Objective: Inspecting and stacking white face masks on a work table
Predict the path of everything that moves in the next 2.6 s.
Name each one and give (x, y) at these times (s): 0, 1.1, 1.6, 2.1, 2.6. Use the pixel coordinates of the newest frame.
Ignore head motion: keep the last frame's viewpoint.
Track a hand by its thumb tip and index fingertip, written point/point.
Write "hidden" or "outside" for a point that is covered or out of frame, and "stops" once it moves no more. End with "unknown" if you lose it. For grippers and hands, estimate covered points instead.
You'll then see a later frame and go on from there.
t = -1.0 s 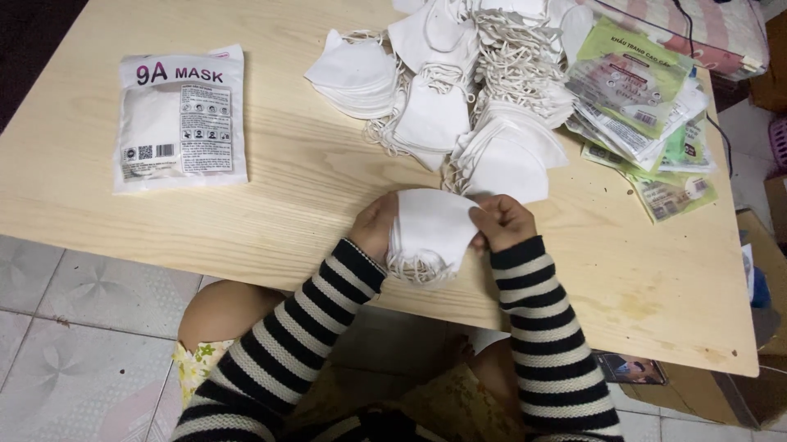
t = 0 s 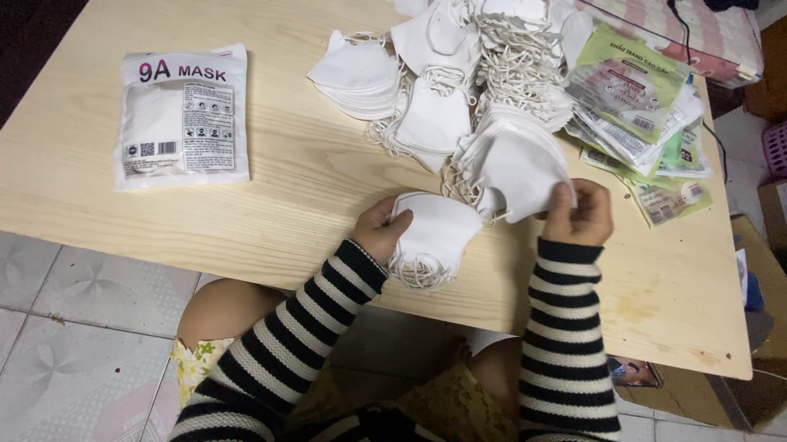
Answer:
stack of white face masks: (433, 237) (434, 237) (431, 245) (410, 221) (443, 223)
single white face mask: (524, 174) (505, 171) (487, 206) hidden hidden
left hand: (412, 208)/(414, 194) (413, 208)/(415, 195) (419, 200)/(418, 199) (395, 203)/(381, 169) (437, 199)/(437, 201)
right hand: (567, 183)/(573, 184) (527, 196)/(547, 190) (524, 199)/(533, 198) (444, 226)/(442, 190) (440, 245)/(462, 201)

